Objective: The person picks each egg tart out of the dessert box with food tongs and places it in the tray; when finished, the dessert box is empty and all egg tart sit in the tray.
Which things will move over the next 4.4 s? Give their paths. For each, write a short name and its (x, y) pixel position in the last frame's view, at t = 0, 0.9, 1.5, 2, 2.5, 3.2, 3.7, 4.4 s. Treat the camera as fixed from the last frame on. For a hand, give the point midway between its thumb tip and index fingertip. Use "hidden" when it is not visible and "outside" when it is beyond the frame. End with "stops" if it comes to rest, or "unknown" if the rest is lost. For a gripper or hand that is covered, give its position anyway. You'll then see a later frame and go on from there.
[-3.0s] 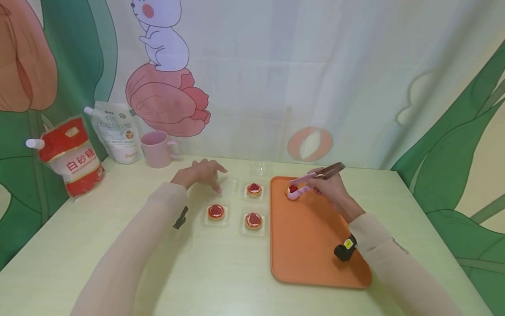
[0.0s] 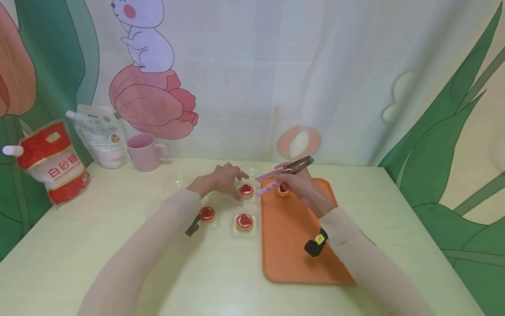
pink-tipped metal food tongs: (285, 173) (270, 175) (270, 175) (270, 175) (270, 176) (276, 173) (300, 170) (335, 181)
egg tart with red topping: (246, 190) (246, 190) (247, 189) (247, 189) (247, 189) (250, 184) (272, 179) (306, 187)
right hand: (273, 172) (261, 174) (261, 174) (262, 176) (263, 176) (268, 172) (290, 166) (321, 176)

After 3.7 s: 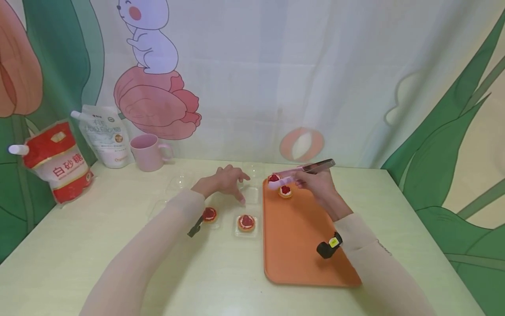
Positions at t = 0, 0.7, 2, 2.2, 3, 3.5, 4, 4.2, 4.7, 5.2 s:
pink-tipped metal food tongs: (302, 172) (337, 183) (340, 180) (341, 180) (331, 176) (322, 178) (300, 188) (291, 193) (276, 201) (270, 204)
egg tart with red topping: (274, 180) (308, 189) stops
left hand: (249, 188) (248, 188) (248, 187) (249, 187) (249, 185) (249, 191) (245, 213) (245, 216) stops
right hand: (292, 167) (324, 178) (325, 177) (326, 175) (318, 173) (308, 175) (288, 187) (280, 193) (267, 201) (261, 204)

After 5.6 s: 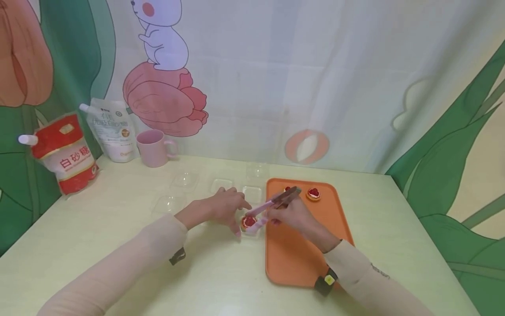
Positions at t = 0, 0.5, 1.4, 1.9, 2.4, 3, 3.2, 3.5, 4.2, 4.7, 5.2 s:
pink-tipped metal food tongs: (273, 205) (277, 203) (316, 191) (320, 193) (318, 198) (318, 196) (319, 196) (320, 194) (326, 192) (323, 192) (304, 185)
egg tart with red topping: (249, 223) (251, 221) (284, 202) (291, 204) (291, 210) stops
left hand: (247, 218) (246, 218) (247, 218) (247, 218) (246, 218) (246, 218) (246, 218) (246, 218) (247, 217) (245, 209) (216, 203)
right hand: (265, 205) (268, 204) (302, 188) (307, 192) (306, 195) (305, 193) (306, 193) (307, 193) (312, 190) (310, 188) (291, 184)

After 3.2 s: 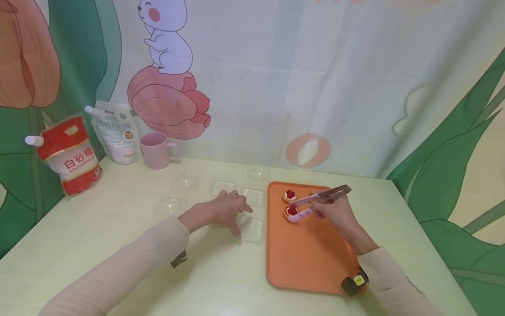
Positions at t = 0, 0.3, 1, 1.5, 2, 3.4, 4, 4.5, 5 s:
pink-tipped metal food tongs: (320, 199) (321, 198) (327, 196) (324, 195) (306, 188) (239, 192) (234, 194) stops
left hand: (248, 220) (247, 221) (248, 219) (246, 212) (218, 205) (214, 208) stops
right hand: (307, 196) (308, 196) (313, 193) (311, 192) (293, 187) (236, 190) (231, 194) stops

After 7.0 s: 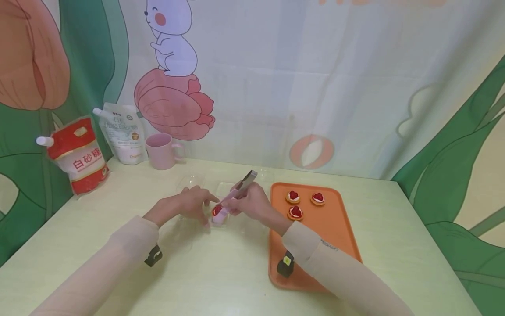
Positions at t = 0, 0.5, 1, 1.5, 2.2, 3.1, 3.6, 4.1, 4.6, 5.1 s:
pink-tipped metal food tongs: (235, 192) (254, 188) (274, 187) (300, 185) (337, 190) (342, 198) (343, 197) (346, 193) (375, 186) (386, 173)
egg tart with red topping: (219, 211) (232, 205) (250, 202) (275, 198) (308, 199) (317, 212) stops
right hand: (230, 196) (245, 190) (263, 188) (285, 186) (317, 188) (325, 196) (327, 194) (331, 188) (353, 179) (378, 171)

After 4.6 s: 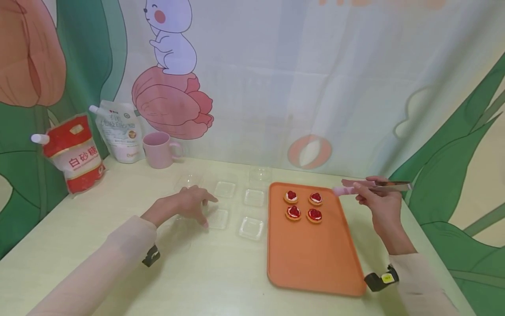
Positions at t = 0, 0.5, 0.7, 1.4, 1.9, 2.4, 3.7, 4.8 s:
pink-tipped metal food tongs: (372, 186) (383, 174) (381, 170) (367, 176) (377, 182) (384, 196) (378, 235) hidden
right hand: (351, 180) (376, 172) (376, 170) (363, 173) (363, 180) (369, 192) (366, 224) unknown

